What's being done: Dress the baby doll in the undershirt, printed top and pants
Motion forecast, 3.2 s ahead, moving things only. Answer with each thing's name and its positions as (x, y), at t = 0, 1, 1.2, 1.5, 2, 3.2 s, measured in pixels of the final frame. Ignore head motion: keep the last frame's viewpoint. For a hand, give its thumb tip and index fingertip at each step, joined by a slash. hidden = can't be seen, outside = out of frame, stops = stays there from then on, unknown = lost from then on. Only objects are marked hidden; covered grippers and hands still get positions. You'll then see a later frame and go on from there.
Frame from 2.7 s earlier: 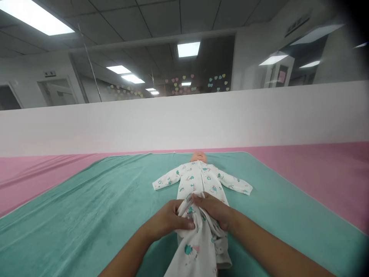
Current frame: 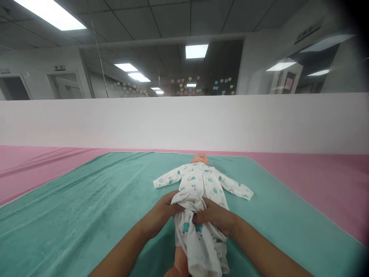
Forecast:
white printed baby pants: (199, 232) (196, 233) (196, 233) (194, 238) (193, 234) (212, 241)
left hand: (186, 207)/(192, 199) (184, 213)/(196, 206) (190, 230)/(199, 215) (191, 232)/(197, 223) (186, 220)/(197, 214) (199, 237)/(199, 200)
right hand: (193, 224)/(184, 212) (193, 219)/(183, 207) (195, 213)/(186, 205) (195, 226)/(182, 213) (192, 226)/(183, 212) (209, 246)/(194, 227)

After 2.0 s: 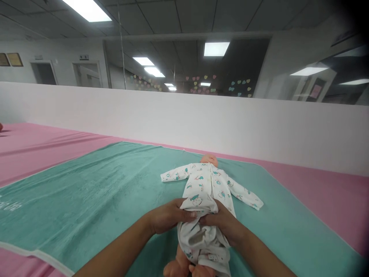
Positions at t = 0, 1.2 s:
white printed baby pants: (202, 232) (221, 243)
left hand: (197, 218)/(206, 213) (207, 236)/(210, 200)
right hand: (201, 224)/(192, 209) (220, 248)/(204, 226)

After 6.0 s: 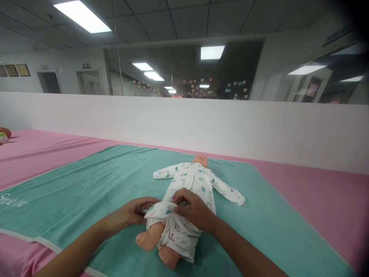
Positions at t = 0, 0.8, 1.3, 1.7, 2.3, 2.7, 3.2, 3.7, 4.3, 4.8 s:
white printed baby pants: (175, 228) (198, 234) (198, 234) (198, 234) (198, 234) (198, 234) (197, 250) (200, 236) (197, 228) (196, 232)
white printed baby top: (195, 181) (187, 176) (191, 177) (193, 174) (194, 179) (189, 177) stops
left hand: (151, 222)/(163, 202) (177, 183)/(178, 174) (186, 191)/(182, 181) (169, 181)/(169, 180) (157, 183)/(162, 179) (177, 194)/(180, 195) (177, 195)/(180, 196) (197, 216)/(195, 223) (185, 199)/(188, 192) (182, 215)/(190, 206)
right hand: (175, 209)/(176, 204) (206, 187)/(202, 183) (211, 187)/(212, 181) (217, 186)/(219, 196) (235, 193)/(236, 194) (205, 201)/(209, 208) (209, 240)/(200, 233) (207, 207)/(204, 207) (207, 193)/(205, 193) (208, 206)/(207, 206)

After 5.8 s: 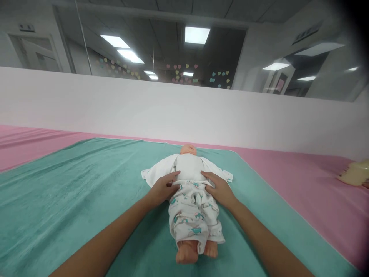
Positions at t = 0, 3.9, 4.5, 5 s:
white printed baby pants: (194, 211) (190, 197) stops
left hand: (179, 186)/(178, 187) (175, 164)/(174, 167) (181, 158)/(183, 161) (180, 161)/(177, 163)
right hand: (209, 187)/(202, 174) (206, 167)/(203, 171) (197, 161)/(194, 163) (197, 158)/(196, 161)

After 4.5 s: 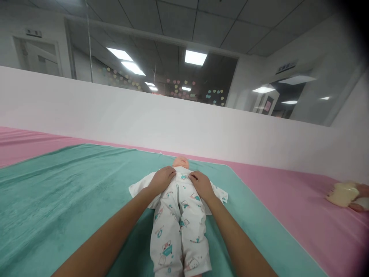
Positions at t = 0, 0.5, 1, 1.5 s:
left hand: (175, 172)/(177, 175) (174, 175)/(170, 177) (171, 169)/(169, 173) (170, 174)/(169, 174)

